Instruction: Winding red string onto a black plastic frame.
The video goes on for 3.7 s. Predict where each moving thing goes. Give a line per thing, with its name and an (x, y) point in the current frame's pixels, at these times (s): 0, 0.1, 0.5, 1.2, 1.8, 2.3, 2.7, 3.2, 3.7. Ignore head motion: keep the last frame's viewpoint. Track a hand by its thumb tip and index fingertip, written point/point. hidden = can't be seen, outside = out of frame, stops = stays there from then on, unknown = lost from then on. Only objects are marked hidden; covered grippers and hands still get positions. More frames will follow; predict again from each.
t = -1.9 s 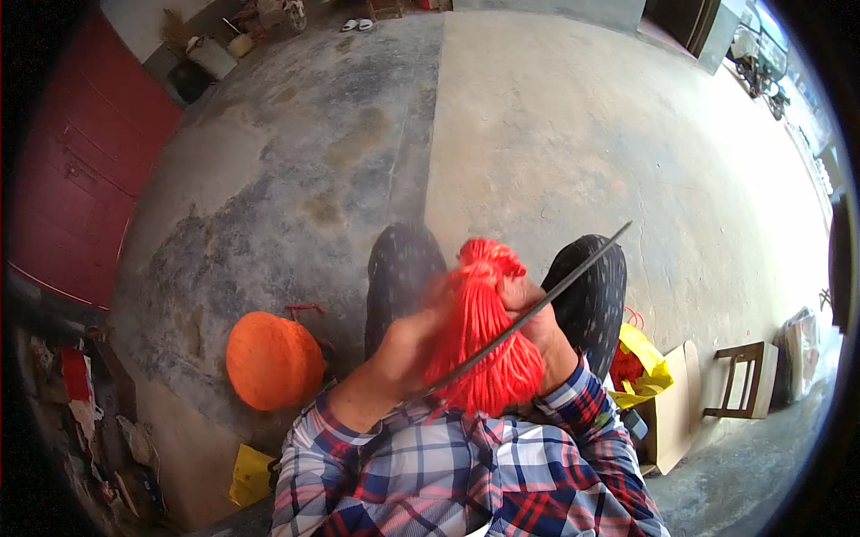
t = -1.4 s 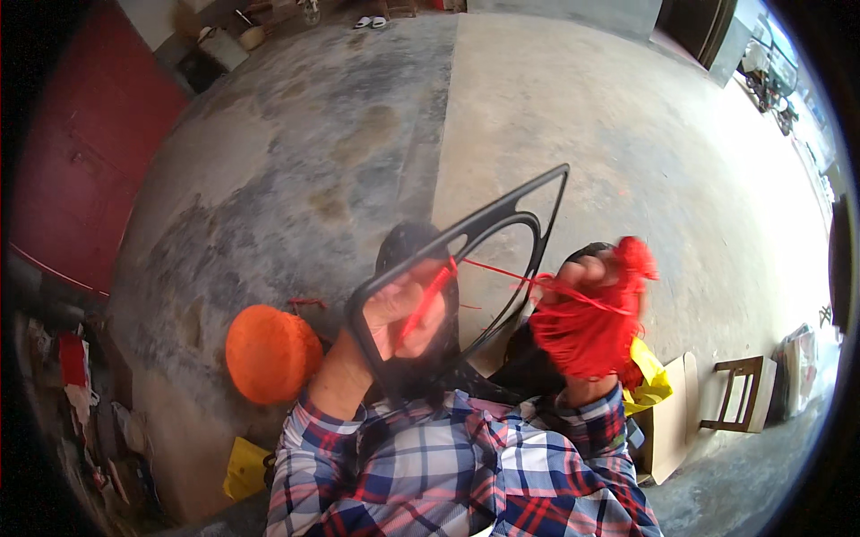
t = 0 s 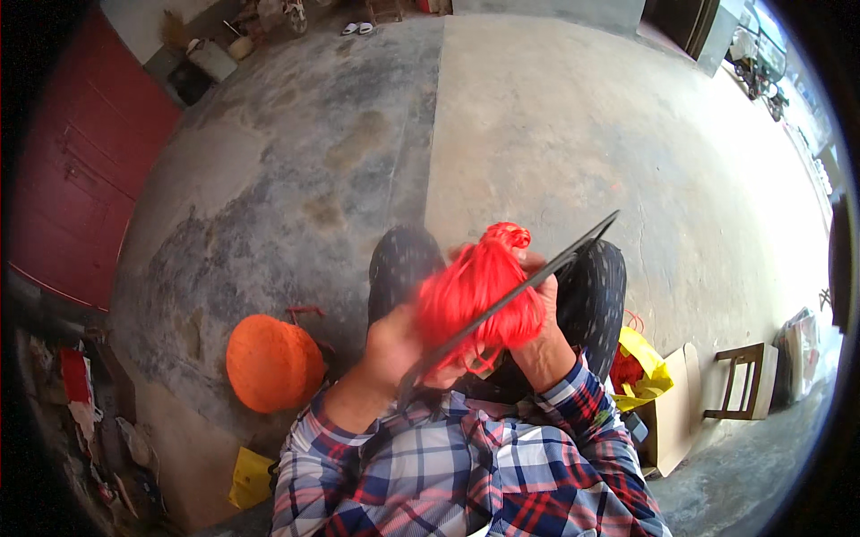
black plastic frame: (508, 302) (495, 296) (461, 288) (447, 276) (492, 298) (456, 286) (389, 280) (391, 288) (399, 302)
bundle of red string: (484, 289) (475, 259) (573, 302) (470, 329) (449, 329) (542, 305) (635, 350) (587, 333) (589, 341)
left hand: (405, 275)/(468, 283) (402, 278)/(483, 302) (425, 305)/(445, 261) (377, 275)/(428, 257) (401, 291)/(444, 281) (367, 267)/(440, 269) (341, 281)/(361, 248) (324, 273)/(365, 274) (351, 280)/(368, 313)
right hand: (521, 253)/(489, 241) (533, 254)/(508, 240) (617, 273)/(577, 250) (490, 334)/(471, 282) (510, 292)/(469, 276) (562, 278)/(527, 255) (658, 307)/(640, 327) (603, 295)/(573, 305) (607, 301)/(579, 315)

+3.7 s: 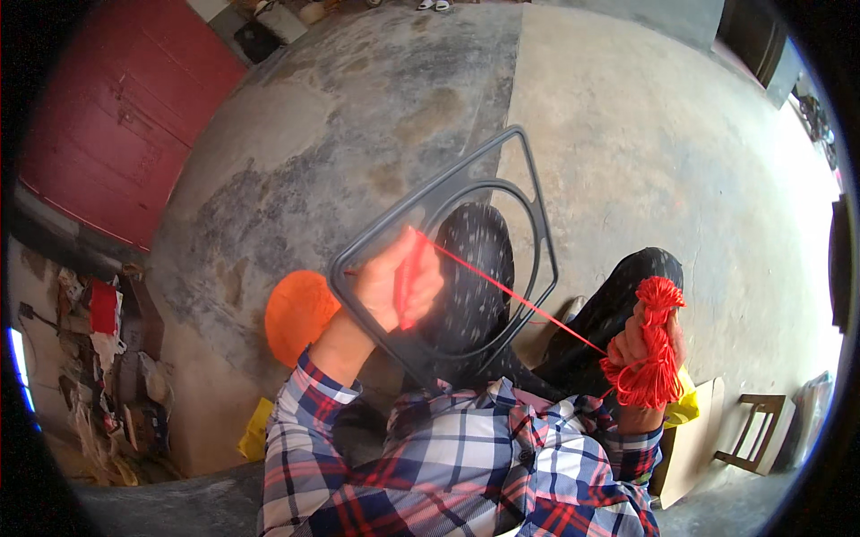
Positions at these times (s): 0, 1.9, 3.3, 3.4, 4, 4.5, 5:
black plastic frame: (454, 260) (580, 273) (477, 222) (498, 218) (552, 265) (501, 235) (453, 233)
bundle of red string: (652, 346) (550, 260) (542, 321) (508, 329) (495, 311) (609, 303) (674, 312)
left hand: (403, 225)/(416, 267) (467, 259)/(524, 264) (419, 237)/(455, 224) (406, 225)/(469, 220) (454, 243)/(528, 254) (393, 218)/(478, 230) (406, 230)/(427, 196)
right hand: (677, 305)/(647, 314) (597, 242)/(570, 216) (568, 313)/(534, 250) (520, 315)/(512, 249) (580, 262)/(529, 234) (639, 275)/(602, 239) (708, 271)/(683, 270)

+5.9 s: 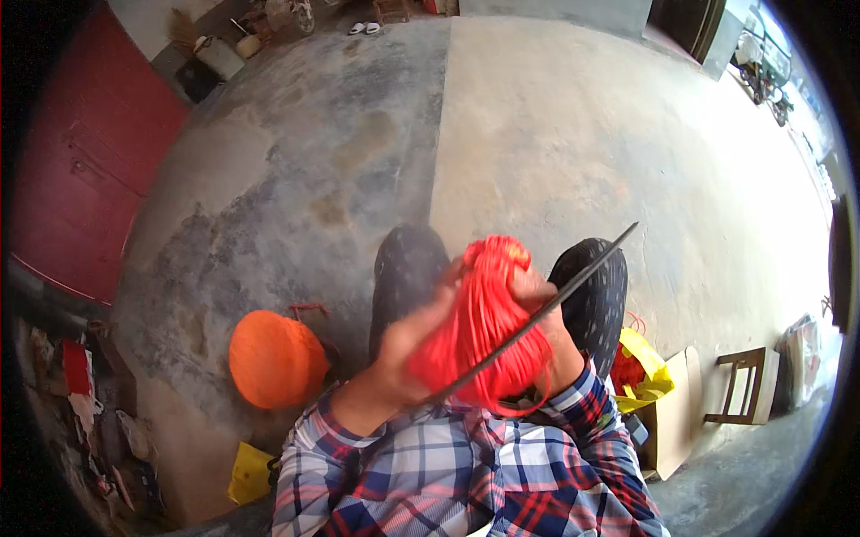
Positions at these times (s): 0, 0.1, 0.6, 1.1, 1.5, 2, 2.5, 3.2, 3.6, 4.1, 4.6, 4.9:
black plastic frame: (521, 328) (512, 301) (435, 280) (443, 273) (475, 274) (479, 283) (428, 280) (475, 265) (501, 296) (456, 278) (404, 280) (418, 276)
bundle of red string: (484, 322) (480, 278) (619, 303) (492, 323) (455, 312) (497, 302) (581, 329) (457, 314) (473, 258) (570, 295) (648, 286) (515, 296)
left hand: (433, 308)/(483, 290) (401, 285)/(483, 297) (395, 305)/(416, 259) (375, 273)/(425, 257) (425, 307)/(454, 279) (383, 273)/(469, 282) (381, 284)/(401, 243) (427, 293)/(450, 260) (393, 277)/(482, 287) (422, 311)/(451, 265) (362, 277)/(380, 242) (365, 268)/(408, 247)
right hand: (514, 260)/(477, 249) (520, 254)/(493, 241) (663, 266)/(622, 262) (512, 326)/(497, 277) (506, 278)/(488, 266) (537, 277)/(512, 260) (630, 277)/(585, 287) (505, 272)/(491, 262) (524, 247)/(494, 235) (618, 264)/(579, 255) (663, 249)/(655, 245) (546, 294)/(518, 260)

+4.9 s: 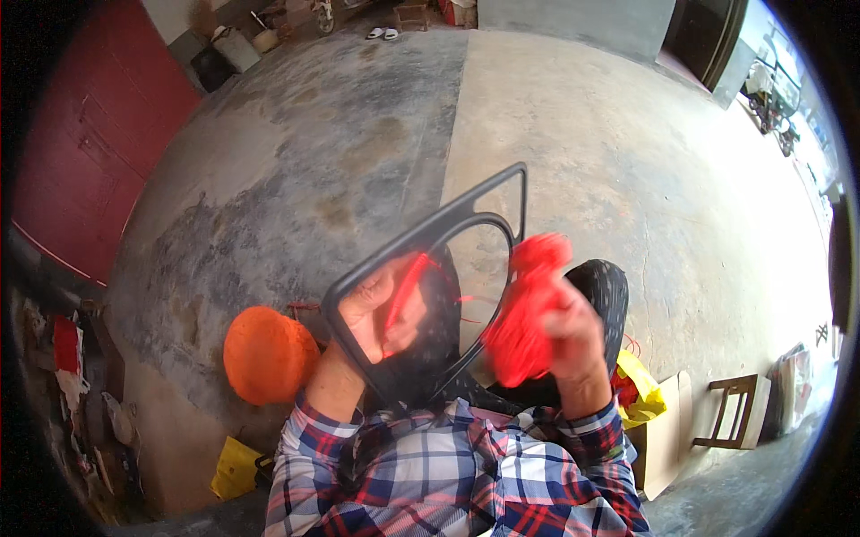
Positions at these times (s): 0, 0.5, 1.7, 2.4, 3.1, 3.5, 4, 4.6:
black plastic frame: (433, 285) (492, 284) (404, 284) (508, 293) (462, 292) (405, 286) (464, 287) (473, 295)
bundle of red string: (527, 311) (477, 326) (632, 356) (464, 329) (604, 325) (641, 362) (489, 303) (498, 303)
left hand: (381, 273)/(424, 255) (456, 310)/(481, 285) (358, 282)/(377, 245) (456, 291)/(493, 271) (385, 288)/(447, 269) (351, 284)/(367, 248) (430, 303)/(446, 265) (442, 290)/(464, 264)
right hand: (559, 311)/(532, 275) (532, 290)/(513, 286) (667, 316)/(642, 328) (529, 283)/(506, 272) (657, 295)/(621, 278) (680, 329)/(647, 333) (476, 277)/(474, 269) (481, 279)/(481, 268)

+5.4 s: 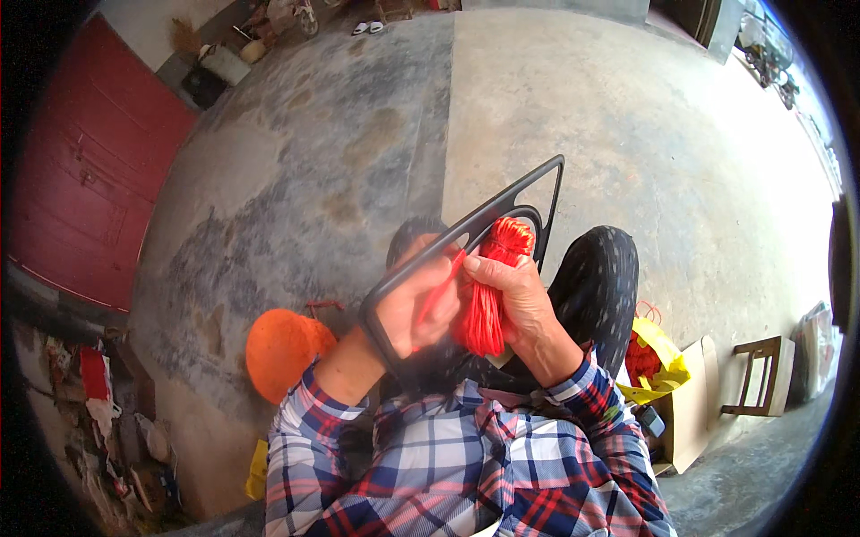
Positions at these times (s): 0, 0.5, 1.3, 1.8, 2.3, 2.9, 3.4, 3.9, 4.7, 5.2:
black plastic frame: (464, 271) (451, 263) (501, 288) (463, 271) (410, 261) (469, 239) (512, 270) (463, 271) (400, 264) (401, 267)
bundle of red string: (492, 285) (508, 269) (462, 328) (535, 299) (603, 322) (430, 297) (466, 263) (584, 291) (541, 352) (534, 341)
left hand: (442, 260)/(456, 250) (409, 267)/(436, 239) (431, 279)/(476, 266) (365, 267)/(442, 258) (355, 263)/(382, 232) (391, 266)/(448, 247) (372, 243)/(456, 236) (361, 249)/(444, 254) (348, 270)/(373, 242) (331, 262)/(375, 247)
right hand: (472, 259)/(474, 249) (535, 240)/(518, 227) (513, 271)/(480, 257) (555, 263)/(521, 250) (625, 268)/(597, 288) (454, 287)/(459, 250) (520, 217)/(486, 204) (619, 241)/(586, 232) (542, 300)/(522, 337) (539, 293)/(518, 320)

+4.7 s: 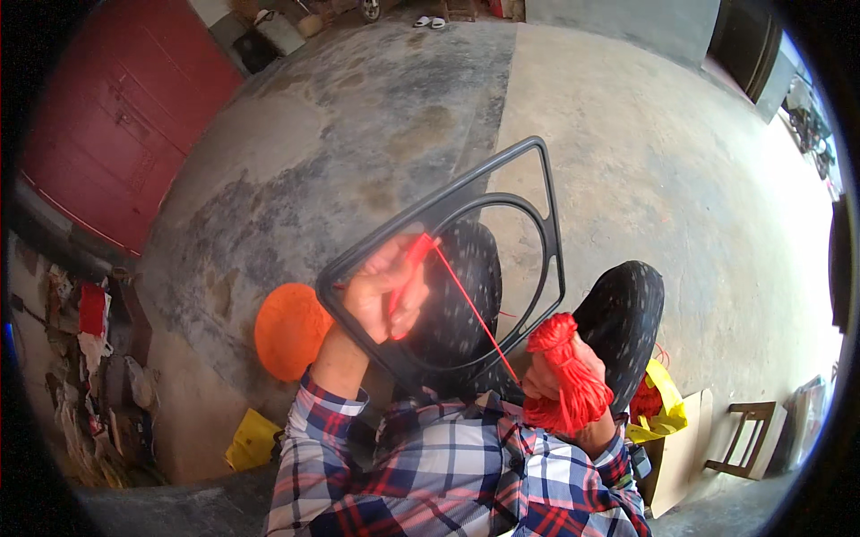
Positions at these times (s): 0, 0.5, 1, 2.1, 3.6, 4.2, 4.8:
black plastic frame: (454, 266) (453, 268) (461, 268) (507, 244) (468, 256) (543, 259) (580, 297)
bundle of red string: (567, 376) (562, 364) (569, 356) (560, 268) (608, 362) (520, 310) (523, 293)
left hand: (401, 262)/(428, 238) (383, 250)/(428, 244) (387, 256)/(432, 252) (447, 262)/(491, 251) (412, 225)/(446, 253) (452, 240)/(517, 243) (482, 258)/(536, 266)
right hand: (577, 326)/(553, 359) (574, 319)/(551, 341) (582, 315)/(559, 324) (589, 249)/(561, 225) (635, 330)/(603, 334) (524, 320)/(551, 280) (577, 246)/(532, 235)

